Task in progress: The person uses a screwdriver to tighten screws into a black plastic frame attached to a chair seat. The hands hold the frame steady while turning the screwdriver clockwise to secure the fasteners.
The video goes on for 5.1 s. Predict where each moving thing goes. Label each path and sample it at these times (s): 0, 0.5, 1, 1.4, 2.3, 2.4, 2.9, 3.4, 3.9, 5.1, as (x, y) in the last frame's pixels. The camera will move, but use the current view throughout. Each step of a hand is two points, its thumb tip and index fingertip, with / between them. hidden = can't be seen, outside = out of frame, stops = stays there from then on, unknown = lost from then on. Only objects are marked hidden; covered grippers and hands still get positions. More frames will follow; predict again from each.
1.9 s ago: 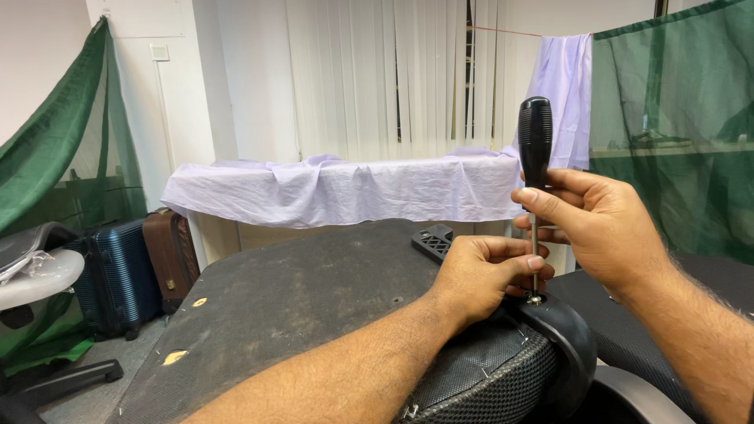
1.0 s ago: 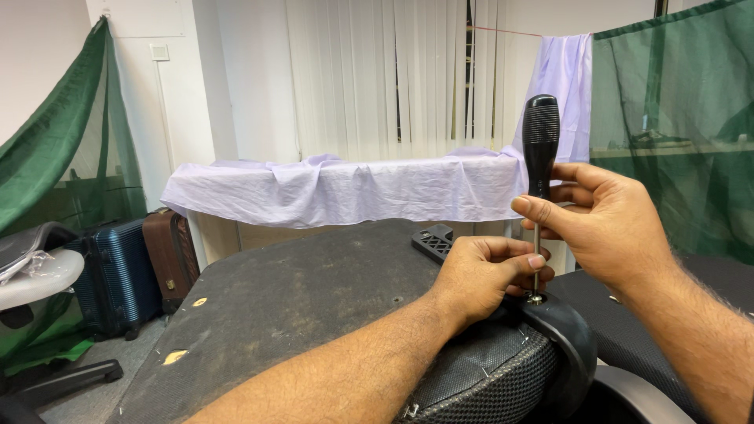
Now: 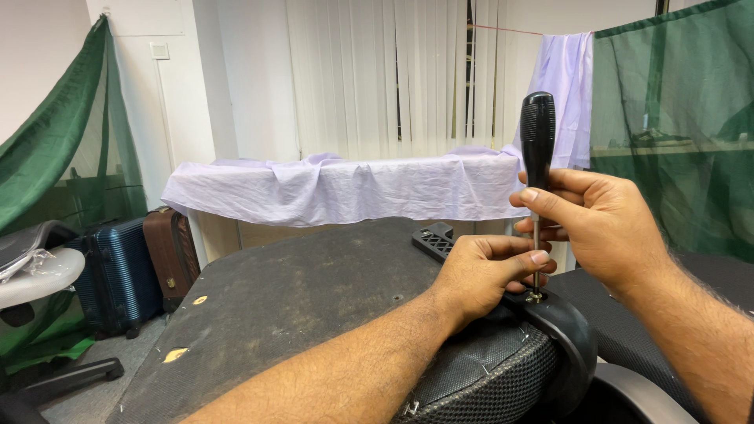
left hand: (543, 255)/(548, 257) (541, 257)/(544, 260) (541, 260)/(547, 258) (542, 258)/(546, 256) (541, 256)/(544, 257) (539, 255)/(546, 257) (544, 257)/(540, 255) (516, 164)/(515, 150) (538, 119)/(532, 104) (523, 111)/(529, 75)
right hand: (529, 194)/(521, 188) (527, 197)/(535, 174) (530, 190)/(523, 179) (529, 194)/(522, 185) (523, 196)/(516, 194) (525, 194)/(514, 193) (532, 194)/(531, 184) (547, 179)/(525, 175) (537, 189)/(529, 178) (536, 186)/(521, 183)

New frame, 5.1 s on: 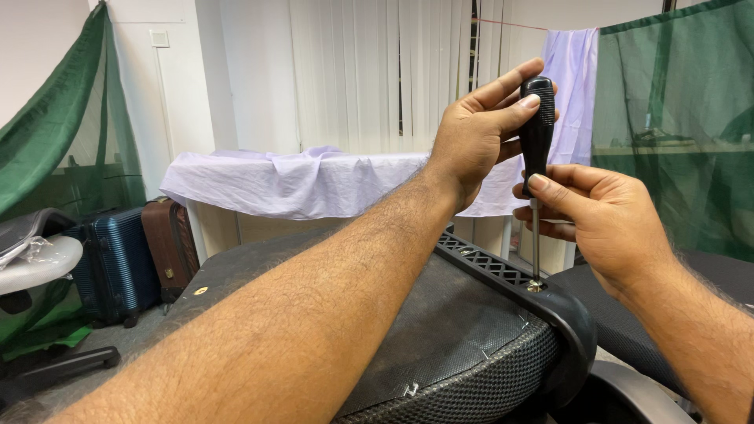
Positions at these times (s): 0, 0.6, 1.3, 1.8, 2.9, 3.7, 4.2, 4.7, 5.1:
left hand: (530, 102)/(537, 66) (527, 103)/(516, 60) (533, 120)/(528, 67) (533, 122)/(521, 69) (528, 118)/(515, 67) (540, 126)/(523, 74) (545, 123)/(531, 72) (545, 123)/(530, 64) (543, 126)/(505, 62)
right hand: (542, 180)/(527, 178) (540, 182)/(527, 176) (535, 184)/(525, 180) (529, 190)/(526, 178) (536, 183)/(524, 174) (528, 192)/(526, 178) (535, 187)/(523, 179) stops

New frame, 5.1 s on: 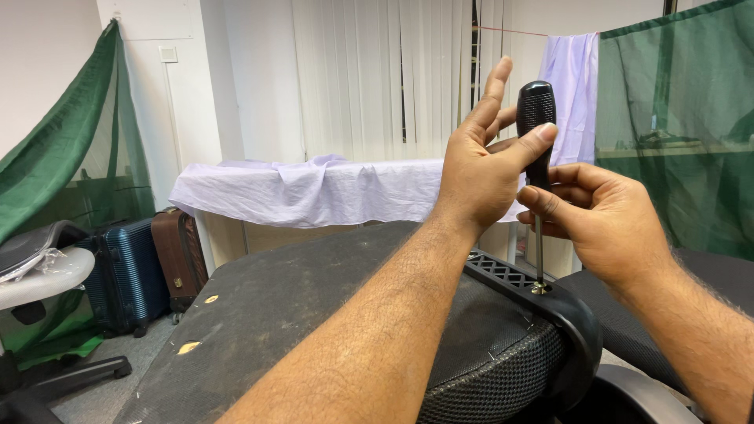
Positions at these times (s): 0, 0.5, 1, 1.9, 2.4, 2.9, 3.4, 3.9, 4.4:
left hand: (542, 133)/(502, 69) (543, 134)/(509, 66) (542, 132)/(524, 71) (541, 136)/(510, 68) (538, 132)/(519, 71) (531, 135)/(519, 75) (534, 132)/(514, 74) (539, 140)/(515, 77) (543, 135)/(509, 78)

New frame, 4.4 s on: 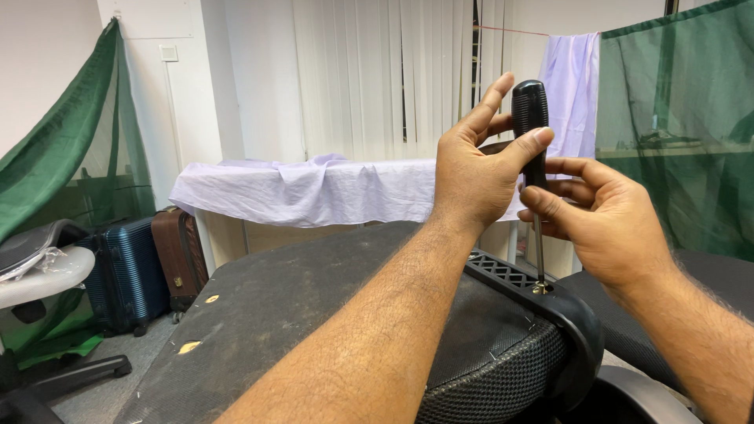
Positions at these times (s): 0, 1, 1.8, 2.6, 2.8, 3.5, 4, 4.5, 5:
left hand: (543, 135)/(509, 78) (532, 125)/(496, 74) (532, 132)/(499, 75) (538, 127)/(518, 69) (536, 131)/(518, 71) (533, 132)/(513, 70) (539, 128)/(517, 65) (546, 137)/(490, 70) (531, 135)/(510, 77)
right hand: (537, 191)/(536, 171) (534, 189)/(522, 181) (534, 195)/(524, 182) (538, 189)/(524, 186) (539, 185)/(520, 184) (540, 185)/(521, 184) (539, 188)/(524, 184) (536, 193)/(527, 184) (535, 192)/(527, 176)

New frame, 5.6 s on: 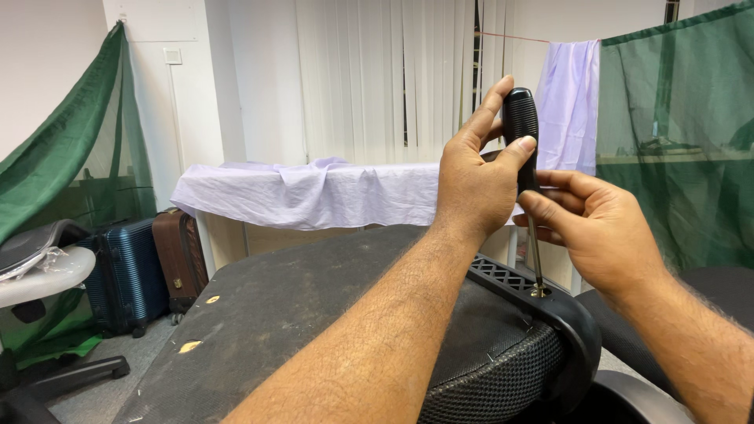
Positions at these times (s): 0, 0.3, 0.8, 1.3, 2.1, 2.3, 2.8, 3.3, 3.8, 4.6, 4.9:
left hand: (525, 140)/(506, 78) (525, 141)/(500, 79) (530, 145)/(499, 77) (523, 142)/(502, 80) (536, 142)/(493, 80) (525, 135)/(504, 73) (530, 139)/(498, 77) (541, 141)/(509, 73) stops

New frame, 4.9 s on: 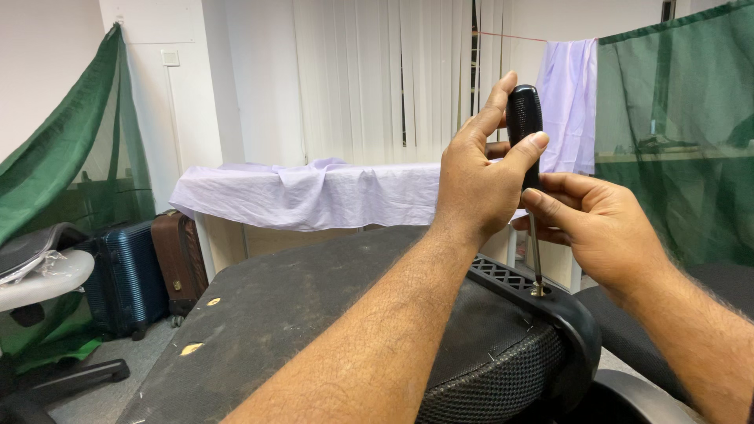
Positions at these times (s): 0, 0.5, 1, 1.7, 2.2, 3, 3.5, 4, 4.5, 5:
left hand: (538, 140)/(508, 74) (524, 142)/(502, 74) (520, 145)/(497, 78) (531, 143)/(486, 75) (517, 146)/(497, 83) (518, 141)/(494, 79) (516, 138)/(489, 78) (517, 132)/(493, 64) (533, 139)/(520, 65) (538, 147)/(512, 72)

